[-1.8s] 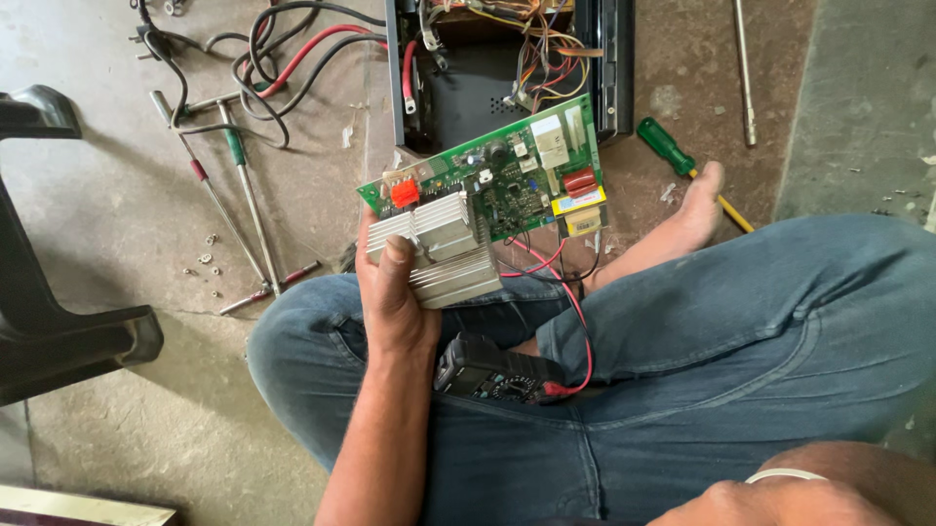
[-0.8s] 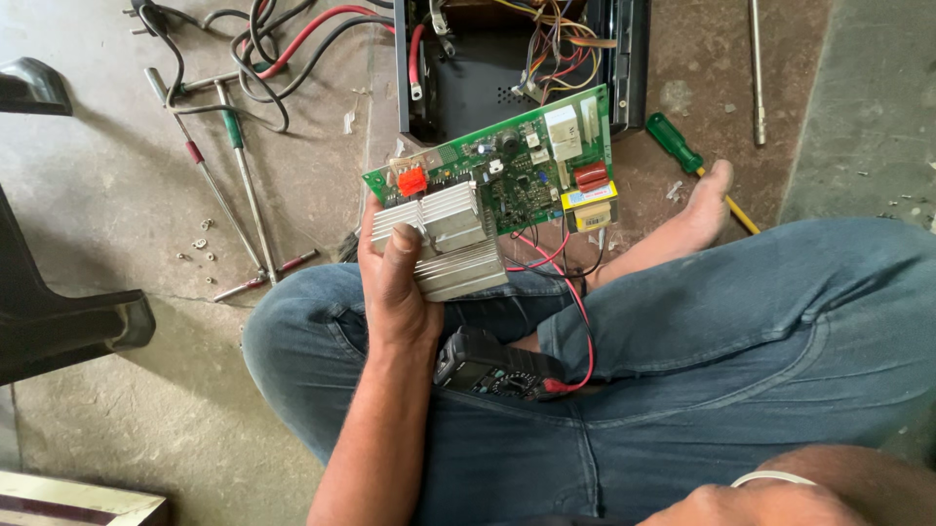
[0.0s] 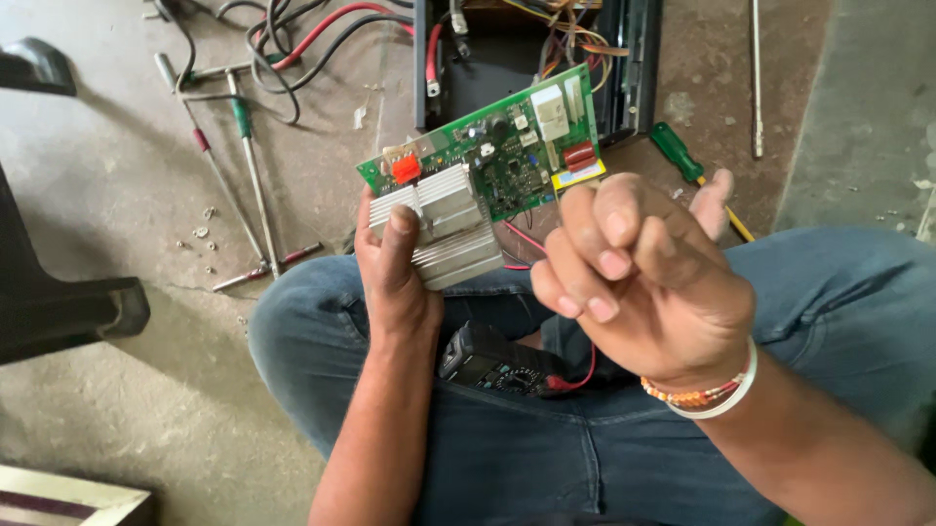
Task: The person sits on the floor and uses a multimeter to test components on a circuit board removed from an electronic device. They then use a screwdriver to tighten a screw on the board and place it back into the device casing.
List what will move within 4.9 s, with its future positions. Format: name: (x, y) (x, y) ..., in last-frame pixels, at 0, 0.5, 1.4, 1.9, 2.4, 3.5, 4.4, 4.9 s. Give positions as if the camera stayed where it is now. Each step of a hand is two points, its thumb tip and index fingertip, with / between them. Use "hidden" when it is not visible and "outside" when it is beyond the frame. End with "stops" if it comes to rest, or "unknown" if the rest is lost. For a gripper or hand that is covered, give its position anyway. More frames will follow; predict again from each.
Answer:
green circuit board with heat sinks: (483, 175) (463, 163) (474, 146) (472, 147) (466, 148) (399, 117) (440, 158) (464, 148)
left hand: (398, 213)/(402, 164) (372, 208)/(387, 161) (426, 214)/(422, 160) (377, 205)/(396, 143) (366, 196)/(393, 153) (283, 197)/(324, 130) (324, 212)/(356, 148) (306, 289)/(355, 121)
right hand: (667, 229)/(634, 255) (585, 130)/(608, 76) (543, 171)/(544, 96) (560, 154)/(552, 95) (539, 172)/(528, 133) (728, 49)/(720, 15) (551, 199)/(529, 128) (607, 138)/(561, 92)

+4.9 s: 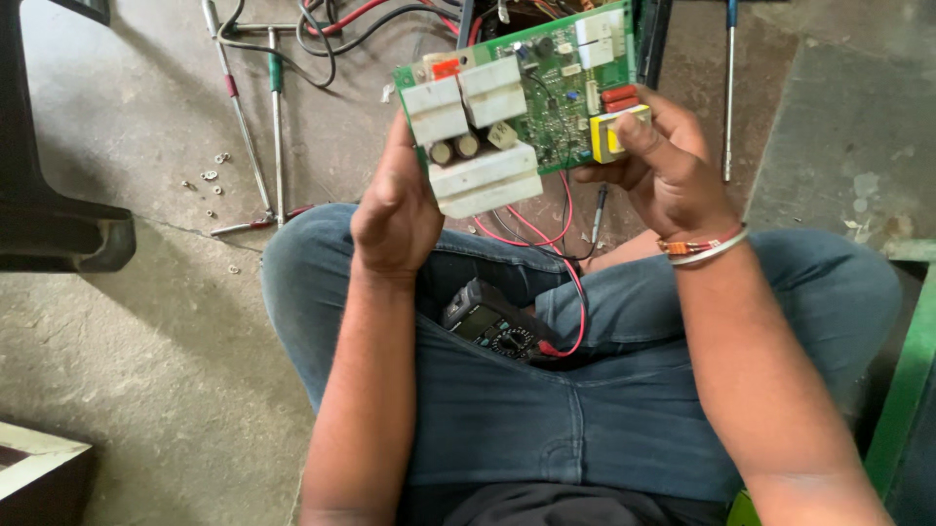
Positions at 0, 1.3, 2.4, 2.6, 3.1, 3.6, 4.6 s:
green circuit board with heat sinks: (524, 110) (406, 98) (489, 163) (487, 169) (486, 169) (488, 166) (517, 185)
bundle of colored wires with white connectors: (560, 4) (560, 4) (560, 84) (560, 96) (564, 84) (555, 87) (573, 32)
left hand: (392, 183)/(436, 83) (382, 140)/(387, 114) (459, 170)/(457, 155) (460, 173)/(465, 164) (460, 174)/(466, 165) (460, 174)/(471, 167) (493, 181)/(493, 186)
right hand: (631, 117)/(594, 91) (630, 56)/(620, 37) (557, 87)/(550, 84) (561, 108)/(552, 107) (580, 111)/(577, 105) (563, 122)/(561, 115) (579, 50)/(587, 36)

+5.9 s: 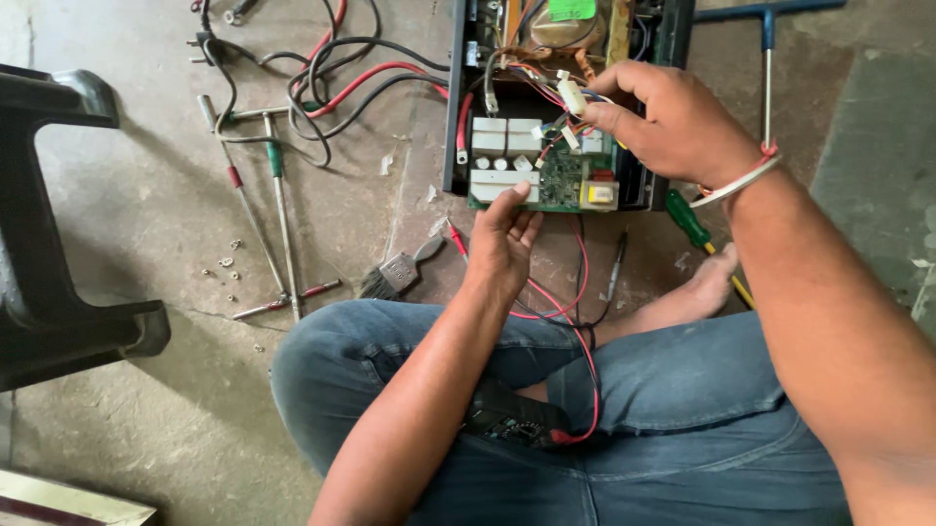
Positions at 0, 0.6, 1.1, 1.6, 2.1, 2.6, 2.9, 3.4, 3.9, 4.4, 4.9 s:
green circuit board with heat sinks: (541, 165) (548, 169) (546, 155) (548, 155) (546, 153) (542, 141) (537, 141) (543, 139) (534, 145) (542, 140) (543, 136)
bundle of colored wires with white connectors: (567, 102) (566, 111) (565, 115) (562, 116) (564, 118) (583, 136) (568, 126) (588, 113) (616, 93) (613, 94) (616, 84)
left hand: (517, 191)/(511, 188) (517, 184)/(523, 177) (524, 179)/(524, 175) (522, 174)/(528, 176) (508, 171)/(520, 175) (530, 167)/(533, 169) (564, 188)/(561, 174) (551, 174)/(536, 175) (556, 205)/(547, 172) (569, 211)/(556, 170) (575, 212)/(556, 174)
right hand: (587, 114)/(588, 99) (586, 126)/(590, 109) (584, 128)/(586, 115) (582, 131)/(584, 117) (587, 134)/(586, 114) (621, 163)/(612, 132) (610, 152)/(599, 123) (632, 138)/(634, 129) (656, 98)/(668, 89) (658, 90)/(668, 94) (660, 82)/(663, 93)

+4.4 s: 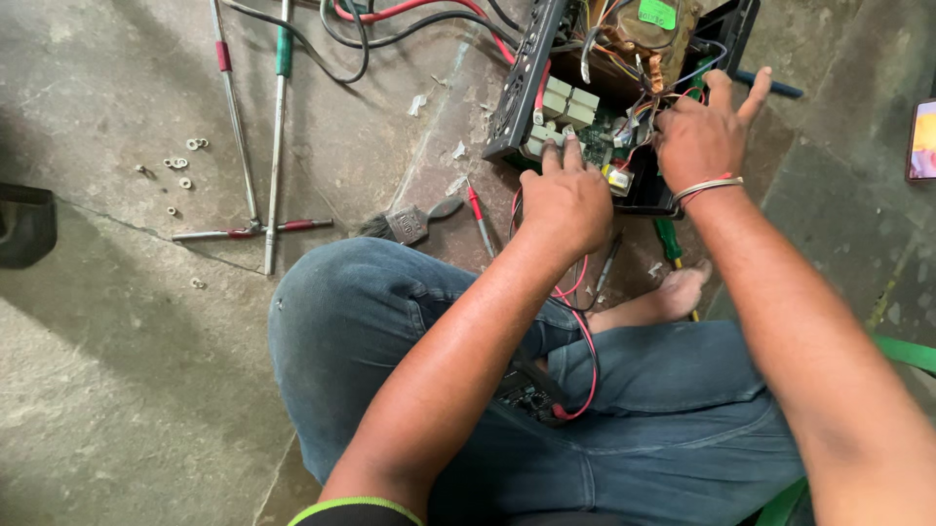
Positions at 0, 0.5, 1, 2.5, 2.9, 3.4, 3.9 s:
bundle of colored wires with white connectors: (643, 120) (648, 112) (643, 113) (655, 145) stops
left hand: (592, 206)/(582, 168) (599, 209)/(581, 172) (602, 211)/(581, 171) (549, 213)/(543, 183) (518, 203)/(536, 188) (379, 134)/(379, 118) (451, 131)/(435, 114)
right hand: (665, 130)/(668, 136) (668, 124)/(662, 135) (662, 134)/(658, 133) (659, 165)/(656, 144) (665, 154)/(672, 132) (669, 142)/(674, 119) (668, 128)/(669, 112)

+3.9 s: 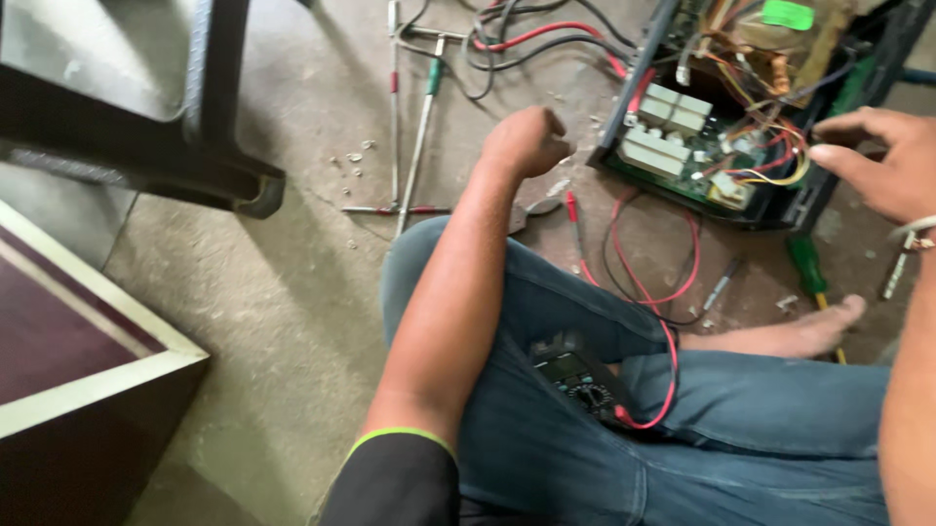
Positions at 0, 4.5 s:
left hand: (570, 151)/(559, 139) (464, 161)/(449, 156)
right hand: (819, 152)/(825, 137) (849, 425)/(850, 428)

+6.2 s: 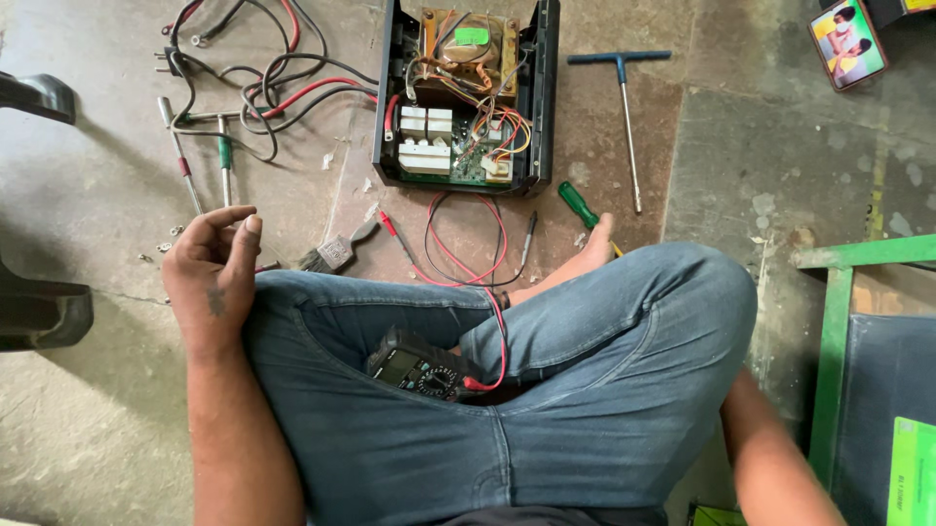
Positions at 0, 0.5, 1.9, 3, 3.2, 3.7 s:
green-handled screwdriver with yellow shaft: (594, 224) (594, 224) (594, 224) (594, 224) (605, 224) (649, 143)
left hand: (253, 219)/(248, 212) (246, 219)/(244, 212) (428, 172)/(465, 161) (446, 154)/(476, 150) (448, 162)/(472, 157) (458, 170)/(471, 154)
right hand: (666, 299)/(666, 293) (674, 304)/(675, 298) (427, 208)/(422, 198) (607, 230)/(624, 222) (611, 228)/(618, 215) (662, 128)/(666, 125)

